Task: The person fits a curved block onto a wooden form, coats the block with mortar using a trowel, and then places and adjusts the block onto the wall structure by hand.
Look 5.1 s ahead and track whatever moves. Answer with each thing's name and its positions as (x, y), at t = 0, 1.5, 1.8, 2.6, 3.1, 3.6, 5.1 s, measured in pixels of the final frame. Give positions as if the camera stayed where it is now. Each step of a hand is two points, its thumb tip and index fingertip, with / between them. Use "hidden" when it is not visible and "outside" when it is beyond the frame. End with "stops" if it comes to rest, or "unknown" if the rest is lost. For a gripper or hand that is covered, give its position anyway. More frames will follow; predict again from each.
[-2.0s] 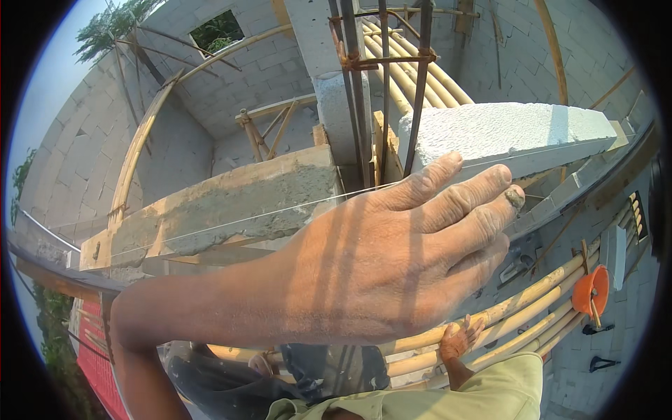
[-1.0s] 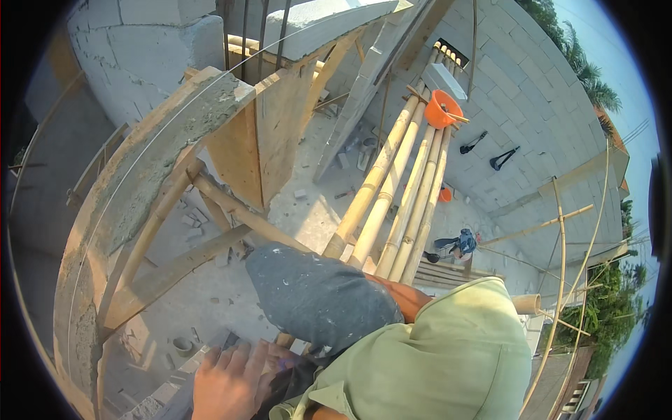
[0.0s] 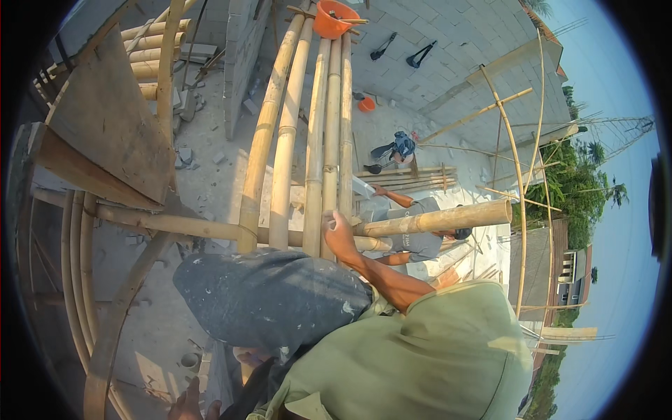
long white concrete block: (362, 188) (386, 153) (380, 111) (296, 165) (253, 215) (306, 156) (306, 156)
mortar-coated bucket: outside outside outside outside outside outside (209, 188)
wooden-handled trowel: hidden hidden hidden hidden outside (279, 410) (222, 147)
left hand: (215, 409)/(187, 380) (215, 395)/(186, 364) (218, 395)/(187, 366) (210, 394)/(170, 364) outside outside (176, 160)/(165, 168)
right hand: (324, 218)/(326, 210) (387, 133)/(413, 133) (375, 96)/(405, 86) (253, 207)/(239, 195) (235, 212)/(204, 195) (210, 342)/(188, 344) (257, 174)/(258, 159)

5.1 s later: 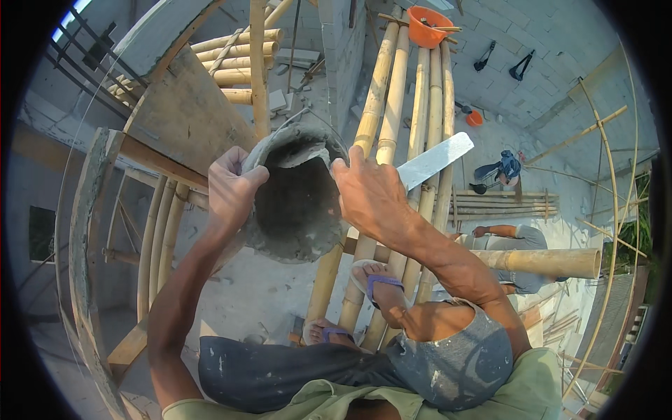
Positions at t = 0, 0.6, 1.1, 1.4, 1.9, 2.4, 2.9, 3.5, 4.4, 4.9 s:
long white concrete block: (404, 176) (404, 176) (404, 176) (404, 176) (398, 181) (382, 212) (364, 199) (377, 194) (367, 195) (356, 197)
mortar-coated bucket: (295, 195) (392, 127) (377, 117) stops
wooden-handled trowel: (315, 155) (392, 141) (387, 138) (408, 116) (429, 153) (458, 165) (423, 204) (373, 192) (373, 217) (412, 128)
left hand: (261, 166)/(250, 172) (375, 108)/(368, 111) (348, 88)/(344, 107) (328, 104)/(332, 121) (336, 235)/(326, 204) (312, 266)/(317, 254) (284, 234)/(306, 249) (266, 226)/(282, 231) (272, 224)/(291, 233) (268, 230)/(285, 238)
right hand: (345, 188)/(347, 174) (394, 158)/(403, 160) (403, 133)/(390, 144) (428, 121)/(410, 127) (443, 167)/(433, 172) (463, 189)/(458, 192) (431, 226)/(424, 226) (383, 227)/(389, 216) (386, 246)/(390, 232) (421, 164)/(428, 158)

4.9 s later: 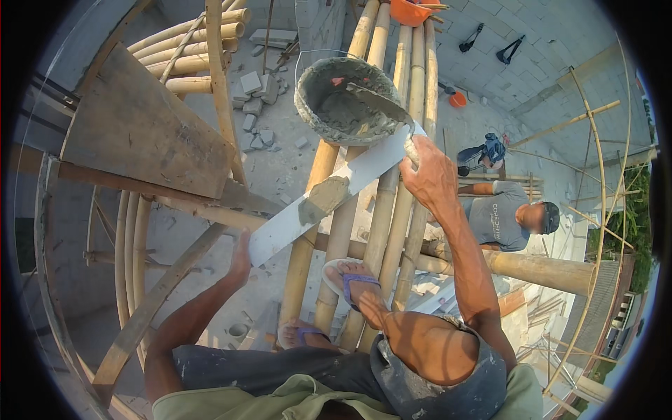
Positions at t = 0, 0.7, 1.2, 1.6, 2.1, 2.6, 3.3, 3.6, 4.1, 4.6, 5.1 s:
wooden-handled trowel: (397, 114) (369, 120) (434, 180) (404, 176) (401, 176) (388, 215) (425, 157) (430, 147) (431, 166) (444, 162) (470, 164)
left hand: (242, 227)/(260, 233) (252, 222)/(272, 233) (250, 223)/(269, 232) (248, 222)/(268, 233) (250, 222)/(269, 231) (248, 217)/(268, 228) (249, 216)/(269, 228) (244, 218)/(265, 230) (246, 214)/(264, 225) stops
right hand: (406, 157)/(414, 150) (385, 118)/(390, 127) (438, 204)/(431, 202) (402, 205)/(410, 200) (400, 204)/(406, 194) (399, 233)/(399, 220) (432, 181)/(437, 164) (428, 171)/(433, 162) (431, 189)/(441, 175) (432, 182)/(441, 178) (449, 181)/(457, 176)

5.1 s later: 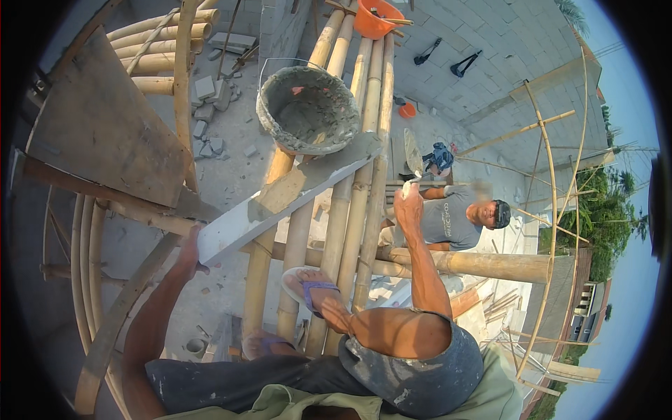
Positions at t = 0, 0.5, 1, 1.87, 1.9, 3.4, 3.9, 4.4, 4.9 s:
wooden-handled trowel: (415, 168) (308, 107) (316, 129) (264, 236) (266, 236) (301, 117) (320, 123) (294, 172) (245, 243)
right hand: (394, 185)/(403, 180) (318, 116)/(323, 112) (327, 122)/(338, 132) (293, 253)/(285, 237) (295, 252)/(286, 236) (321, 120)/(325, 117) (339, 115)/(341, 125) (327, 194)/(318, 189) (277, 275)/(273, 258)

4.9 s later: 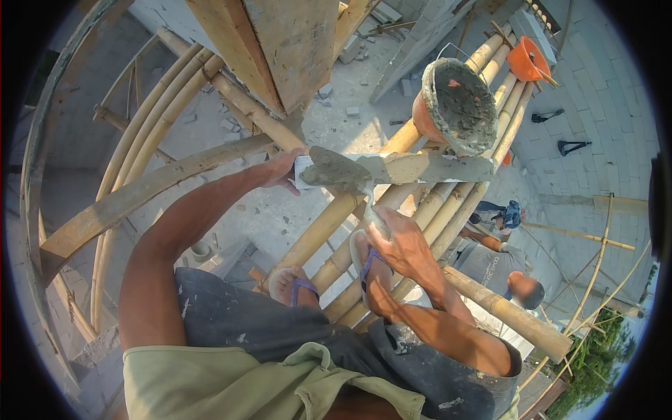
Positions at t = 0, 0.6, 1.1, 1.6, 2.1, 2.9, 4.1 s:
wooden-handled trowel: (357, 183) (360, 210) (354, 213) (364, 208) (386, 199) (431, 196) (452, 197)
right hand: (369, 228)/(374, 211) (372, 226)/(365, 236) (366, 226)/(357, 237) (375, 232)/(375, 235) (380, 238)/(382, 229) (428, 219)/(432, 215) (457, 214)/(448, 219)

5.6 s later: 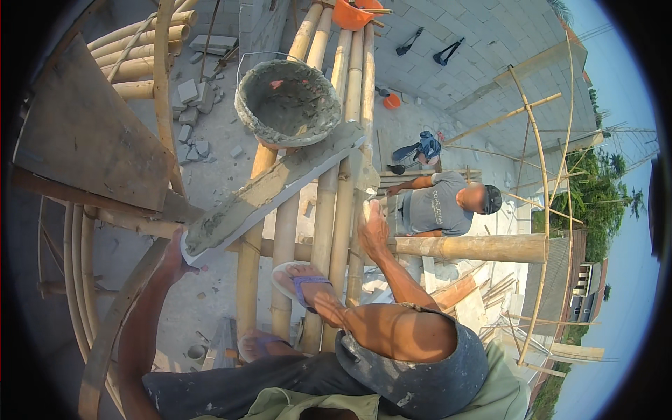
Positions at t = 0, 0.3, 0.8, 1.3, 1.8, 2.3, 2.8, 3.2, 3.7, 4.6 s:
wooden-handled trowel: (369, 187) (348, 110) (282, 122) (324, 111) (371, 155) (372, 160) (335, 179) (338, 172) (289, 205) (228, 260)
right hand: (361, 210)/(368, 199) (355, 141)/(363, 134) (297, 122)/(305, 118) (354, 116)/(342, 128) (364, 182)/(372, 172) (378, 185)/(383, 172) (341, 213)/(348, 198) (353, 199)/(355, 182) (311, 235)/(313, 212) (264, 265)/(251, 252)

